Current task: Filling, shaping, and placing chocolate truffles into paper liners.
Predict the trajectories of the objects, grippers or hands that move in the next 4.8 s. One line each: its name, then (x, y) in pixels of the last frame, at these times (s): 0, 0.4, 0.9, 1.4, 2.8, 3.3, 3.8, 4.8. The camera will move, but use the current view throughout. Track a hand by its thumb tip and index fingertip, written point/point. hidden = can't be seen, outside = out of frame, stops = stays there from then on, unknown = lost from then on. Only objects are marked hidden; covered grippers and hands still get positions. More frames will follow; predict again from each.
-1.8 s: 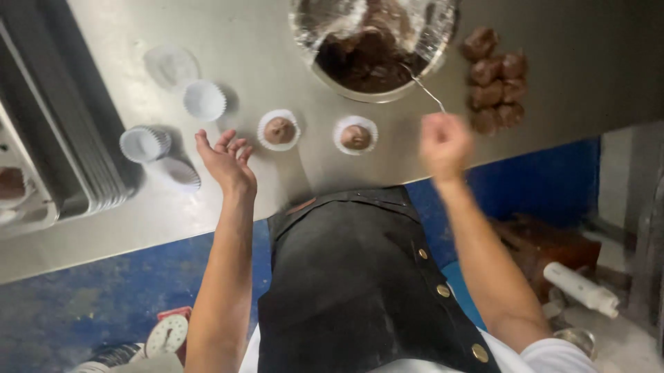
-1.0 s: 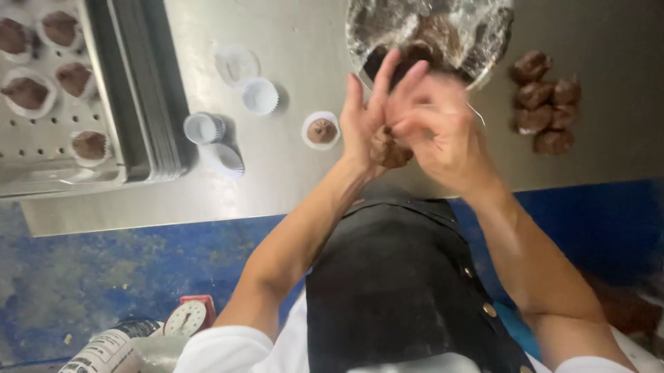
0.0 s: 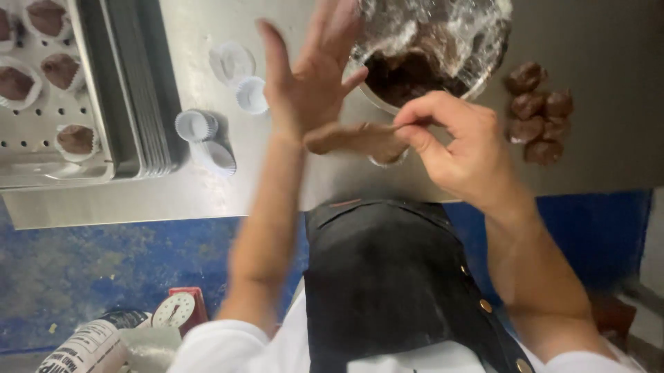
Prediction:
chocolate dough truffle: (355, 139) (359, 101) (356, 138) (370, 126) (334, 118) (360, 106) (352, 102) (367, 106)
metal spoon: (473, 114) (473, 114) (445, 95) (422, 106) (405, 90) (381, 117) (438, 107) (396, 117)
left hand: (394, 70)/(415, 63) (362, 107)/(369, 106) (350, 127)/(358, 123) (366, 116)/(375, 115) (325, 107)/(336, 98) (341, 96)/(362, 92) (342, 95)/(353, 79) (348, 100)/(369, 89)
right hand: (408, 121)/(410, 112) (503, 61)/(504, 45) (454, 104)/(453, 101) (429, 107)/(424, 106) (417, 101)/(411, 97) (392, 138)/(384, 116) (447, 117)/(444, 109) (406, 140)/(399, 118)

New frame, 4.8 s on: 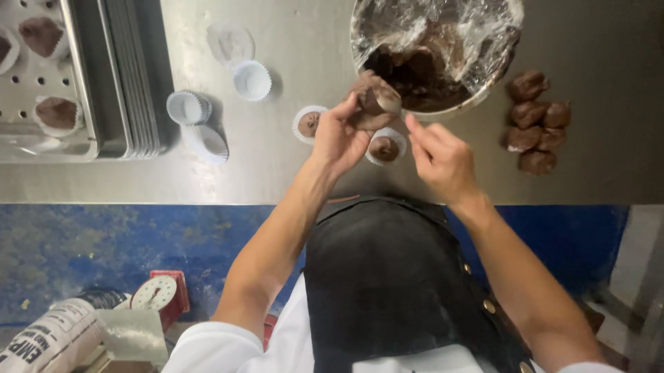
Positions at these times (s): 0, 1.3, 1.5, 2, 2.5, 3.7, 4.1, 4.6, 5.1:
chocolate dough truffle: (373, 102) (394, 112) (394, 115) (389, 129) (389, 140) (386, 130) (392, 138) (385, 134) (380, 145)
metal spoon: (404, 115) hidden hidden hidden (458, 110) stops
left hand: (354, 94)/(376, 84) (397, 120)/(405, 88) (402, 119)/(410, 90) (394, 124)/(408, 108) (393, 132)/(413, 117) (358, 129)/(391, 95) (366, 117)/(405, 109) (348, 98)/(399, 106) (365, 101)/(409, 118)
right hand: (413, 139)/(407, 116) (424, 124)/(435, 113) (422, 127)/(425, 118) (405, 139)/(415, 96) (404, 146)/(405, 124) (411, 132)/(403, 116) (411, 142)/(411, 126) (410, 132)/(415, 123) (393, 141)/(396, 129)

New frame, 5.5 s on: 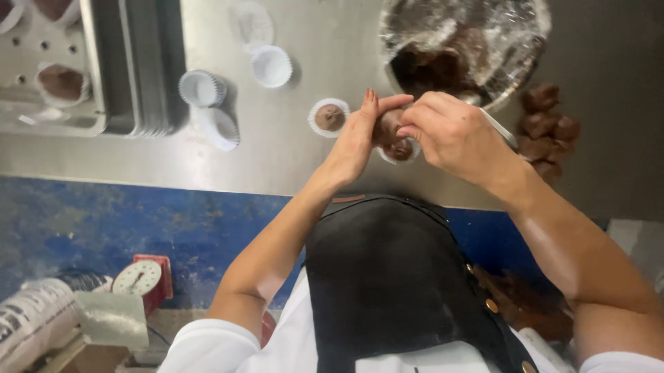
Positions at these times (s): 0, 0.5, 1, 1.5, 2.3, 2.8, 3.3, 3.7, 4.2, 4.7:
chocolate dough truffle: (390, 125) (277, 59) (250, 1) (321, 39) stops
chocolate dough truffle: (546, 171) (546, 171) (546, 171) (546, 171) (525, 172) (387, 138) (355, 142) (403, 119) (386, 111) (384, 102)
chocolate truffle in paper liner: (329, 117) (329, 117) (329, 117) (319, 100) stops
metal spoon: (496, 124) (496, 124) (496, 124) (496, 124) (496, 124) (496, 124) (496, 124) (496, 124) (484, 87) (452, 83)
left hand: (366, 92)/(410, 100) (247, 87)/(258, 72) (219, 90)/(257, 86) (326, 115)/(326, 110) (363, 77)/(394, 81) (374, 8)/outside (309, 14)/outside (413, 145)/(417, 139) (389, 110)/(388, 88) (377, 88)/(388, 86)
right hand: (406, 128)/(409, 121) (285, 74)/(280, 46) (268, 26)/outside (342, 99)/(352, 67) (548, 171)/(540, 155) (408, 40)/outside (391, 110)/(426, 57) (522, 91)/(520, 83) (478, 104)/(475, 90) (465, 93)/(454, 98)

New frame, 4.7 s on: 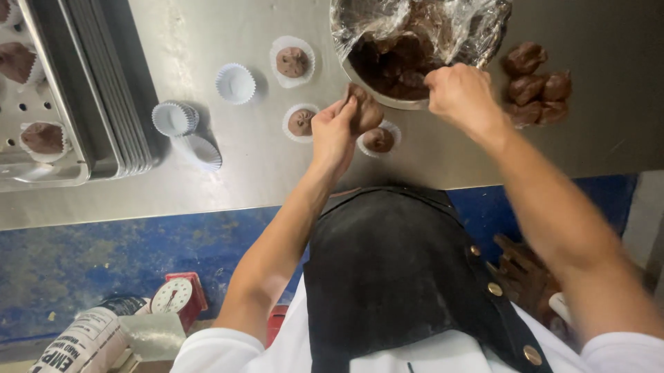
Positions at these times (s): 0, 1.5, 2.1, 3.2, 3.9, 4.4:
chocolate dough truffle: (363, 110) (366, 82) (426, 80) (467, 95) (366, 81) (361, 93)
metal spoon: (427, 82) (451, 98) hidden hidden hidden hidden
flat chocolate dough piece: hidden hidden hidden (608, 133) (482, 139) (482, 139)
left hand: (351, 100)/(364, 94) (350, 75)/(364, 53) (395, 55)/(426, 51) (466, 78)/(472, 72) (357, 83)/(366, 60) (362, 100)/(366, 70)
right hand: (445, 89)/(435, 94) (455, 104)/(460, 90) (586, 129)/(585, 121) (652, 149)/(649, 138) (412, 111)/(408, 96) (390, 103)/(394, 89)

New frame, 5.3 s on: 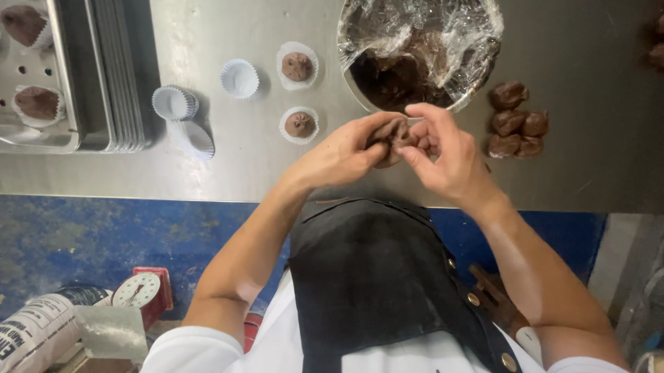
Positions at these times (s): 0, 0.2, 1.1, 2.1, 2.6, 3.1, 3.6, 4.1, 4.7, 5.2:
chocolate dough truffle: (392, 141) (387, 147) (380, 132) (386, 137) (379, 130) (381, 132) (376, 137) (369, 138) (309, 123) (235, 90)
left hand: (386, 144)/(406, 124) (386, 141)/(402, 127) (369, 120)/(382, 106) (345, 109)/(398, 110) (346, 88)/(402, 107) (348, 88)/(402, 117) (354, 94)/(393, 125) (348, 102)/(383, 119) (272, 113)/(291, 94) (207, 114)/(231, 112)
right hand: (403, 147)/(408, 126) (402, 152)/(403, 142) (391, 144)/(397, 133) (406, 141)/(409, 125) (398, 138)/(404, 124) (398, 136)/(402, 123) (391, 141)/(395, 135) (380, 144)/(382, 137) (306, 141)/(297, 104) (243, 102)/(228, 88)

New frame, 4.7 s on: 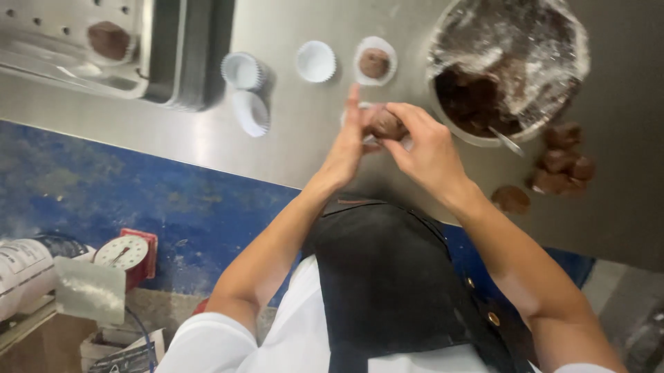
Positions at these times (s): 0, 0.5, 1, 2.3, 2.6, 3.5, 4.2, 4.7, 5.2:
chocolate dough truffle: (386, 124) (301, 72) (311, 92) (459, 165) (413, 190) (165, 19) (203, 37) (53, 36) (65, 40)
chocolate truffle in paper liner: (374, 127) (374, 127) (374, 127) (374, 127) (367, 119) (136, 47) (74, 43) outside (9, 22)
stack of white paper liners: (315, 61) (315, 61) (305, 81) (321, 107) (281, 109) stops
left hand: (352, 106)/(363, 90) (264, 90)/(280, 93) (276, 59)/(312, 70) (323, 93)/(323, 98) (375, 137)/(370, 129) (147, 27)/(181, 43) (159, 49)/(166, 66) (31, 28)/(44, 45) (55, 52)/(66, 57)
right hand: (384, 141)/(388, 103) (306, 87)/(295, 69) (304, 106)/(309, 75) (446, 173)/(463, 146) (405, 200)/(414, 178) (158, 9)/outside (206, 41)/(212, 23) (64, 55)/(53, 15) (85, 63)/(60, 21)

